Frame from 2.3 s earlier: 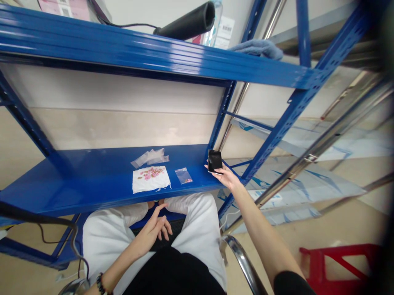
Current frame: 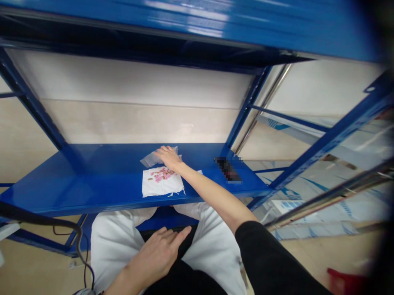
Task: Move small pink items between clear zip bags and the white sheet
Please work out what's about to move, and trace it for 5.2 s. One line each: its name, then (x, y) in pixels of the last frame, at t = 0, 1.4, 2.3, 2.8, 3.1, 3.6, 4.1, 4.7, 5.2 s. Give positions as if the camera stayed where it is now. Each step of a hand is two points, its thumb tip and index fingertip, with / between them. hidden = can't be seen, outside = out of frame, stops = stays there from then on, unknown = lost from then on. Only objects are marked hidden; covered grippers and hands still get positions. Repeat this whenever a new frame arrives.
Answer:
small clear zip bag: (151, 159) (145, 153) (170, 218) (172, 234) (172, 244) (169, 243) (165, 245) (159, 236) (155, 229)
left hand: (174, 248)/(192, 228) (168, 237)/(184, 220) (165, 224)/(163, 213) (176, 243)/(177, 215) (177, 254)/(179, 229) (169, 240)/(174, 223) (167, 238)/(170, 229) (164, 243)/(172, 238) (169, 211)/(164, 212)
right hand: (163, 156)/(157, 155) (147, 155)/(147, 159) (181, 221)/(184, 223) (173, 231)/(178, 235) (173, 239)/(177, 242) (177, 231)/(178, 219) (180, 255)/(165, 256) (172, 262)/(163, 259) (182, 189)/(173, 191)

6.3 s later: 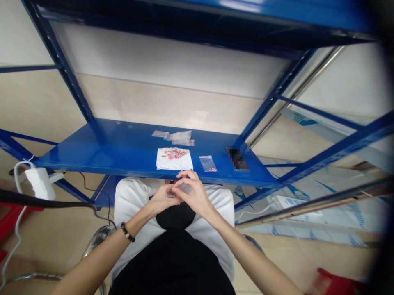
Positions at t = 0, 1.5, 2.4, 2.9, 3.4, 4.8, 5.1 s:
small clear zip bag: (173, 194) (164, 198) (161, 195) stops
left hand: (183, 199)/(179, 196) (174, 186)/(172, 189) (169, 179)/(169, 183) (162, 173)/(165, 178) (163, 174)/(165, 178) (170, 180)/(168, 182) (169, 178)/(166, 180)
right hand: (174, 188)/(175, 188) (162, 179)/(163, 181) (175, 149)/(174, 151) (172, 156)/(173, 156) (172, 157)/(172, 157) (167, 159)/(167, 163) (174, 146)/(173, 153)

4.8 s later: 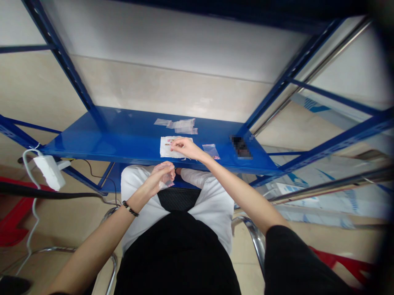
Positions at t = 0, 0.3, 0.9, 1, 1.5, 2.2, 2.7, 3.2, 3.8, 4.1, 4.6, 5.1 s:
small clear zip bag: (166, 179) (166, 179) (165, 177) (164, 177) (165, 177) (165, 177) (160, 174) (161, 173) (165, 178) (167, 178) (168, 182) (174, 184)
left hand: (175, 167)/(172, 169) (174, 165)/(171, 168) (171, 162)/(170, 166) (171, 163)/(169, 166) (175, 166)/(172, 167) (176, 168)/(173, 169) (166, 162)/(164, 165) (168, 162)/(166, 164) (174, 167)/(173, 168) (176, 169)/(175, 170) (180, 175)/(177, 174) (185, 180)/(186, 181)
right hand: (171, 147)/(171, 151) (178, 134)/(177, 141) (177, 144)/(176, 144) (177, 144)/(176, 144) (170, 145)/(171, 146) (166, 154)/(165, 157) (182, 139)/(180, 142) (178, 142)/(177, 143) (178, 140)/(177, 142) (170, 149)/(170, 151) (169, 168)/(170, 171) (177, 167)/(176, 172)

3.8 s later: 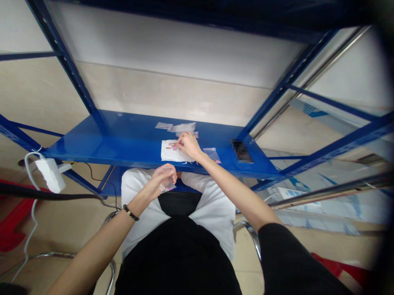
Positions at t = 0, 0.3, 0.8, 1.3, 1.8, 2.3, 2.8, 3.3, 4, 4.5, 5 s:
small clear zip bag: (166, 182) (168, 182) (169, 187) (175, 188) (185, 189) (177, 180) (177, 181) (178, 181) (177, 182) (177, 181) (170, 171)
left hand: (175, 171)/(174, 172) (177, 173)/(176, 174) (181, 179)/(178, 178) (186, 185)/(187, 185) (193, 189)/(199, 191) (185, 179)/(185, 182) (185, 180)/(186, 183) (185, 181)/(186, 184) (185, 180)/(187, 183) (185, 180)/(186, 183) (179, 169)/(178, 171)
right hand: (179, 144)/(178, 145) (171, 154)/(171, 155) (170, 172)/(171, 175) (178, 171)/(177, 176) (193, 178)/(192, 177) (192, 145)/(188, 142) (190, 145)/(188, 144) (192, 146)/(188, 145) (193, 143)/(188, 142) (192, 144)/(190, 142) (187, 148)/(184, 148)

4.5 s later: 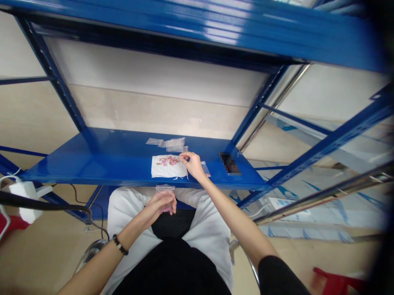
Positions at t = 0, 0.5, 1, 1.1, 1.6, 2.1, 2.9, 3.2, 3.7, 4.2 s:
small clear zip bag: (166, 199) (159, 189) (159, 191) (160, 190) (162, 193) (169, 200) (171, 210) (173, 211) (179, 199) (176, 197)
left hand: (174, 197)/(176, 200) (168, 185)/(168, 188) (168, 188)/(169, 190) (169, 189)/(169, 191) (171, 191)/(172, 194) (178, 202)/(176, 207) (182, 210)/(186, 212) (185, 216)/(187, 219) (182, 217)/(186, 209) (183, 213)/(182, 209)
right hand: (181, 159)/(179, 157) (177, 163)/(173, 163) (166, 166)/(165, 165) (166, 165)/(164, 165) (167, 162)/(166, 163) (170, 193)/(170, 195) (179, 200)/(177, 203) (179, 202)/(176, 204) (188, 195)/(184, 199) (188, 192)/(185, 192)

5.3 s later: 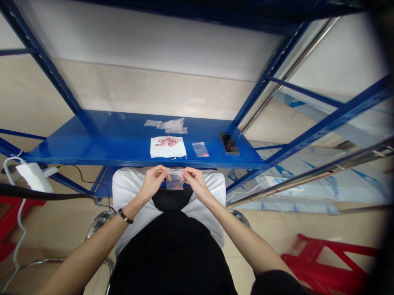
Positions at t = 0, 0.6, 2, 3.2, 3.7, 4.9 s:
small clear zip bag: (175, 179) (176, 184) (178, 187) (175, 188) (177, 183) (173, 186)
left hand: (169, 170)/(170, 175) (174, 175)/(175, 180) (176, 177)/(174, 182) (175, 177)/(174, 183) (173, 174)/(173, 179) (173, 175)/(171, 180)
right hand: (181, 171)/(182, 178) (178, 174)/(180, 181) (177, 178)/(177, 183) (178, 177)/(178, 183) stops

